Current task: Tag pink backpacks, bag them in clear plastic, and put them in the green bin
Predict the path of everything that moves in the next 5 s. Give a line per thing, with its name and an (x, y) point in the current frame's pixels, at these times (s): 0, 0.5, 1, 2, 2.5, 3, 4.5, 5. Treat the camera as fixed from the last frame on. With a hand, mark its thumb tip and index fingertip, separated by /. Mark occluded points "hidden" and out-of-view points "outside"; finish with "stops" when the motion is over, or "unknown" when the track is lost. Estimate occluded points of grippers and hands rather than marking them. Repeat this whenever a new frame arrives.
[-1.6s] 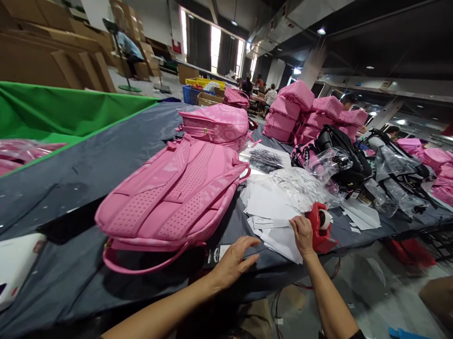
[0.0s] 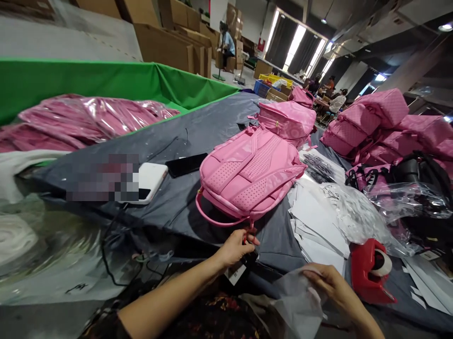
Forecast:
white tissue paper sheet: (294, 303) (266, 262) (258, 262) (271, 259) (280, 256) (279, 266) hidden hidden
black hang tag with barcode: (238, 270) (243, 273) (262, 263) (251, 258) (243, 267) hidden (246, 266) (246, 266)
left hand: (256, 247)/(258, 233) (254, 244)/(253, 248) (244, 242)/(243, 237) (247, 221)/(247, 221) (244, 223)/(249, 226) unknown
right hand: (302, 274)/(294, 282) (261, 219)/(264, 232) (251, 223)/(250, 220) (258, 217)/(258, 224) (249, 233)/(244, 226) (254, 222)/(252, 223) (308, 237)/(306, 236) (388, 277)/(385, 293)

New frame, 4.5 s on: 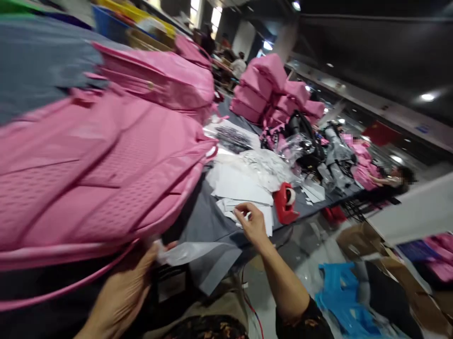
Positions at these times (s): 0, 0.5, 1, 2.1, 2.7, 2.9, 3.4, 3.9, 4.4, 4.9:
pink backpack: (92, 179) (92, 179) (92, 179) (92, 179) (92, 179) (92, 179) (92, 179) (153, 183) (149, 195) (158, 191)
white tissue paper sheet: hidden hidden (198, 257) (178, 256) (178, 259) (178, 260) hidden hidden hidden hidden
right hand: (235, 210)/(234, 209) (295, 204)/(295, 213) (279, 211)/(282, 224) (169, 231)/(167, 237) (157, 229)/(174, 243) (147, 235)/(174, 240) unknown

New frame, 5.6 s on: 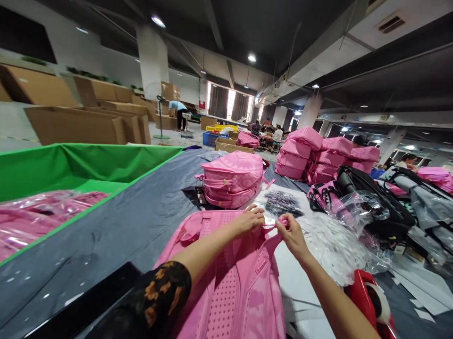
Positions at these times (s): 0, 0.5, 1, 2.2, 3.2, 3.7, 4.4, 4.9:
pink backpack: (226, 278) (212, 291) (211, 276) (213, 319) (219, 294) (219, 289) (213, 305) (205, 296)
left hand: (261, 227)/(267, 229) (245, 334)/(251, 328) unknown
right hand: (274, 220)/(278, 223) (247, 200)/(251, 212) (228, 219)/(230, 212) (230, 234)/(232, 231) (243, 232)/(238, 225) (212, 222)/(207, 217) (198, 253)/(191, 242) (208, 280)/(204, 268)

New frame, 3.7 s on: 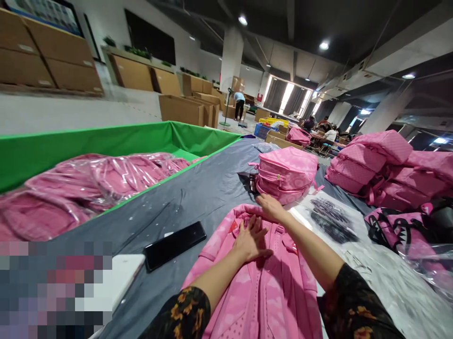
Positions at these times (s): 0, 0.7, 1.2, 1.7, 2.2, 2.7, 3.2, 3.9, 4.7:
pink backpack: (256, 278) (251, 291) (253, 285) (255, 285) (253, 282) (243, 323) (242, 318) (243, 304) (245, 282)
left hand: (274, 250)/(268, 227) (258, 230)/(263, 222) outside/(272, 338) (262, 318)/(254, 332) (255, 278)/(263, 263) (266, 306)/(265, 282) (265, 258)/(261, 254) (270, 273)/(274, 257) (274, 281)/(275, 256)
right hand: (261, 213)/(257, 206) (248, 239)/(244, 225) (253, 267)/(250, 254) outside outside (263, 272)/(266, 251) (273, 331)/(269, 295) (295, 281)/(289, 268) (320, 222)/(323, 232)

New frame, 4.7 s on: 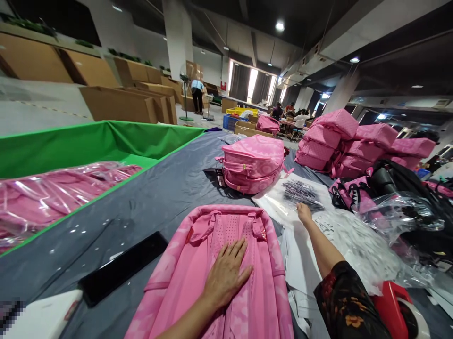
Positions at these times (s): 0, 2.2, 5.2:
pink backpack: (219, 278) (220, 329) (225, 252)
clear plastic bag with black print: (301, 196) (279, 239) outside
left hand: (249, 267)/(249, 244) (225, 286)/(227, 258) unknown
right hand: (290, 202)/(293, 210) (266, 261)/(267, 265) outside

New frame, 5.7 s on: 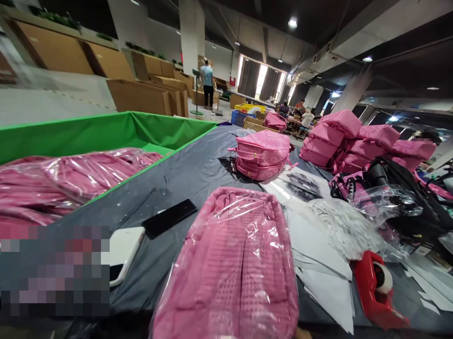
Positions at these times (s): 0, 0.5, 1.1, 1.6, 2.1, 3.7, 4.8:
white tissue paper sheet: hidden (288, 321) (287, 325) (282, 335) (271, 303) hidden hidden
black hang tag with barcode: hidden (260, 313) (259, 318) (267, 331) hidden hidden hidden
clear plastic bag with black print: (236, 256) (236, 237) (234, 238) (234, 238) (234, 238) (236, 242) (243, 245)

